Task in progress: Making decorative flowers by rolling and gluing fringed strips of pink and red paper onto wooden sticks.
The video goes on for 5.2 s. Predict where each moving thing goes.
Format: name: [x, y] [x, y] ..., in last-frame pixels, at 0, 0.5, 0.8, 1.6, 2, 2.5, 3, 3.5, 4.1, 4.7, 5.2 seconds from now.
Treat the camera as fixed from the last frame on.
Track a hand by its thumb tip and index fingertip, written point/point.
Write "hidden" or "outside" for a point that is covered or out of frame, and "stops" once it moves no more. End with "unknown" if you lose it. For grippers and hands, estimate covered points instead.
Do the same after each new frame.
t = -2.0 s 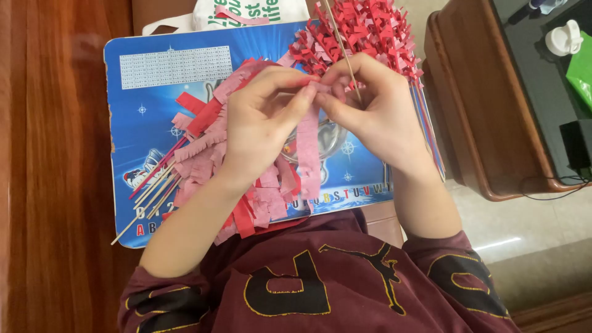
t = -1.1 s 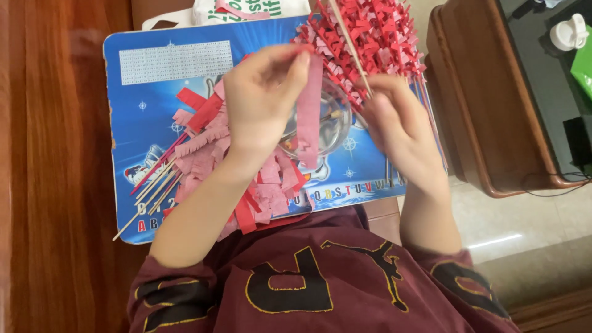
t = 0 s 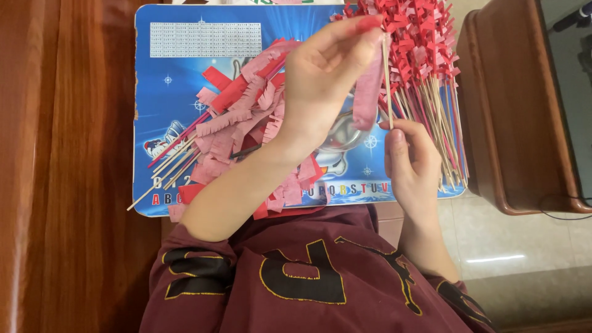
thin wooden stick: [389, 109] [384, 126] [388, 126] [392, 129] [390, 128] [390, 130] [392, 127] [391, 132] stops
pink and red fringed paper strip: [367, 85] [368, 108] [371, 113] [366, 118] [365, 124] [367, 121] [370, 114] [374, 107] [370, 110] [361, 111] [368, 109]
left hand: [372, 43]/[374, 25] [399, 60]/[381, 19] [395, 61]/[380, 21] [390, 65]/[380, 21] [401, 71]/[392, 26] [397, 66]/[387, 24] [386, 61]/[376, 20] [380, 61]/[383, 14] [377, 60]/[383, 28] [383, 67]/[376, 20] [377, 67]/[374, 19]
right hand: [394, 133]/[386, 127] [386, 136]/[380, 130] [390, 137]/[383, 129] [393, 139]/[384, 133] [391, 139]/[385, 134] [392, 138]/[386, 133] [393, 140]/[387, 134] [388, 141]/[384, 136] [388, 144]/[383, 137] stops

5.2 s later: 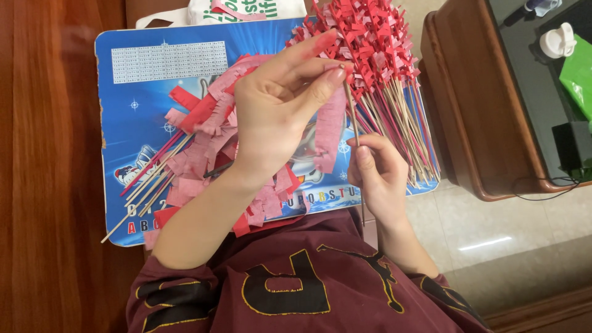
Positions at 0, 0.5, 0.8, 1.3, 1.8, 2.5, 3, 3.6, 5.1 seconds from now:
thin wooden stick: [356, 139] [356, 138] [359, 137] [362, 136] [357, 138] [357, 136] [357, 136] [359, 132] [339, 132]
pink and red fringed paper strip: [331, 118] [334, 117] [335, 115] [341, 112] [353, 89] [356, 88] [356, 103] [355, 100] [320, 89]
left hand: [335, 78]/[327, 33] [331, 78]/[326, 31] [333, 76]/[330, 36] [334, 75]/[330, 39] [346, 75]/[316, 34] [340, 79]/[339, 64] [339, 77]/[341, 64] [342, 80]/[346, 65] [322, 82]/[303, 63]
right hand: [360, 150]/[352, 145] [359, 152]/[358, 143] [361, 151]/[362, 141] [364, 148]/[367, 138] [357, 151]/[364, 140] [362, 147]/[356, 135] [356, 148]/[359, 137] [356, 144]/[364, 130] [343, 153]/[342, 143]

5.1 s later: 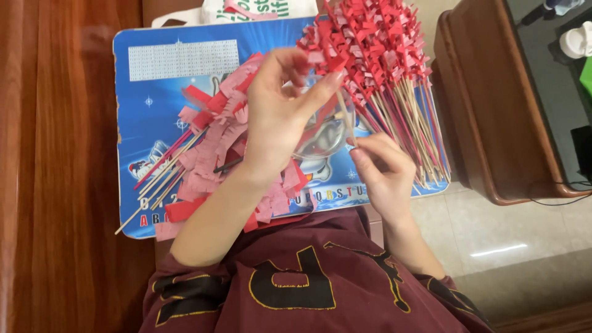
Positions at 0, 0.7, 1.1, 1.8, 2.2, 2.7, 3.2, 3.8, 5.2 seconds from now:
pink and red fringed paper strip: [331, 88] [333, 89] [334, 98] [328, 95] [321, 88] [319, 88] [323, 87] [322, 90] [339, 92]
left hand: [334, 81]/[315, 62] [319, 94]/[317, 88] [319, 95]/[321, 82] [311, 91]/[329, 99] [328, 97]/[330, 86] [316, 96]/[303, 69] [329, 108]/[317, 75] [328, 113]/[310, 76] [343, 123]/[332, 84]
right hand: [353, 152]/[352, 142] [348, 156]/[340, 143] [348, 157]/[347, 140] [357, 149]/[360, 135] [359, 148]/[356, 142] [356, 150]/[356, 142] [351, 150]/[356, 142] [351, 152]/[355, 146] [361, 145]/[363, 141]

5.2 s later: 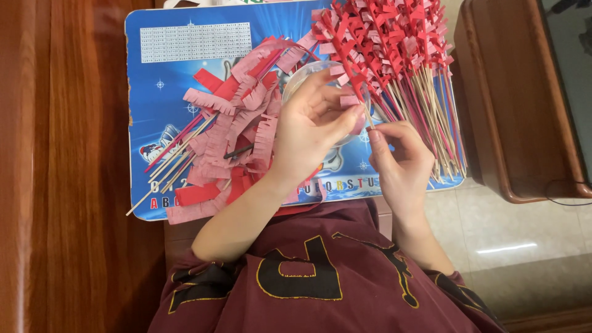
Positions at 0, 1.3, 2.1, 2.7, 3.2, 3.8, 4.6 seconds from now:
thin wooden stick: [368, 116] [358, 113] [337, 103] [278, 77] [306, 89] [318, 93] [335, 101]
pink and red fringed paper strip: [352, 79] [328, 75] [287, 79] [216, 68] [254, 76] [260, 71] [297, 61]
left hand: [355, 112]/[345, 70] [362, 116]/[351, 77] [337, 105]/[329, 68] [269, 73]/[247, 43] [304, 87]/[287, 64] [311, 91]/[281, 47] [303, 94]/[285, 54]
right hand: [372, 135]/[374, 132] [365, 133]/[372, 124] [362, 124]/[366, 108] [337, 125]/[324, 121] [355, 128]/[349, 120] [351, 112]/[347, 98] [343, 117]/[348, 111]

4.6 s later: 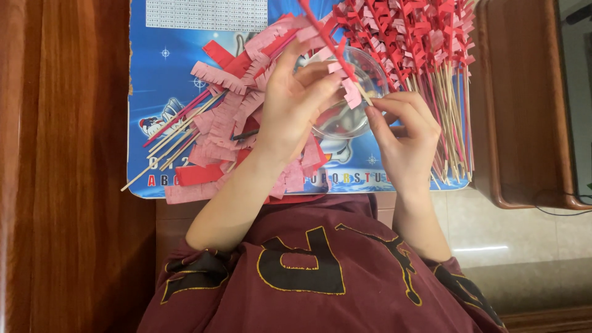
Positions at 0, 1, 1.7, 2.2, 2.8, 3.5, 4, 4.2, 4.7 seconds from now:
thin wooden stick: [362, 93] [359, 93] [356, 91] [354, 95] [337, 71] [333, 74] [334, 74] [351, 81] [422, 82]
pink and red fringed paper strip: [328, 44] [328, 44] [333, 42] [340, 41] outside outside [314, 7] [330, 6] [409, 31]
left hand: [332, 81]/[316, 35] [357, 90]/[337, 48] [358, 95]/[362, 88] [355, 93]/[362, 87] [343, 91]/[346, 88] [342, 94]/[349, 92] [343, 99]/[349, 97] [355, 98]/[356, 97] [289, 85]/[291, 68]
right hand: [368, 111]/[375, 104] [361, 108]/[372, 107] [359, 115]/[368, 104] [360, 123]/[355, 117] [347, 129]/[345, 124] [347, 135]/[342, 128] [345, 137]/[350, 126] [359, 127]/[367, 120] [422, 103]/[431, 91]

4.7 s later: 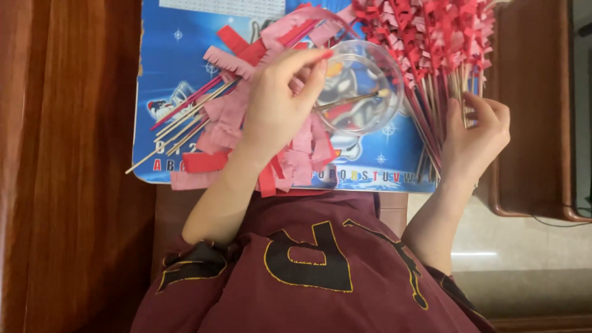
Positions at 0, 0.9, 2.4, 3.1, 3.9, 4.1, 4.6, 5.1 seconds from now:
thin wooden stick with a red side: hidden hidden [482, 75] [525, 109] [464, 113] [410, 67] [325, 63] [401, 93]
pink fringed paper strip: hidden hidden hidden hidden hidden outside [244, 4] [399, 3]
left hand: [324, 69]/[328, 52] [223, 85]/[222, 78] [314, 107]/[330, 92] [355, 17]/[354, 9] unknown
right hand: [456, 105]/[468, 94] [480, 113]/[477, 107] [415, 111]/[416, 84] [444, 80]/[442, 70] [443, 103]/[448, 76] [383, 75]/[401, 39] [333, 44]/[316, 13] [412, 20]/[406, 2]

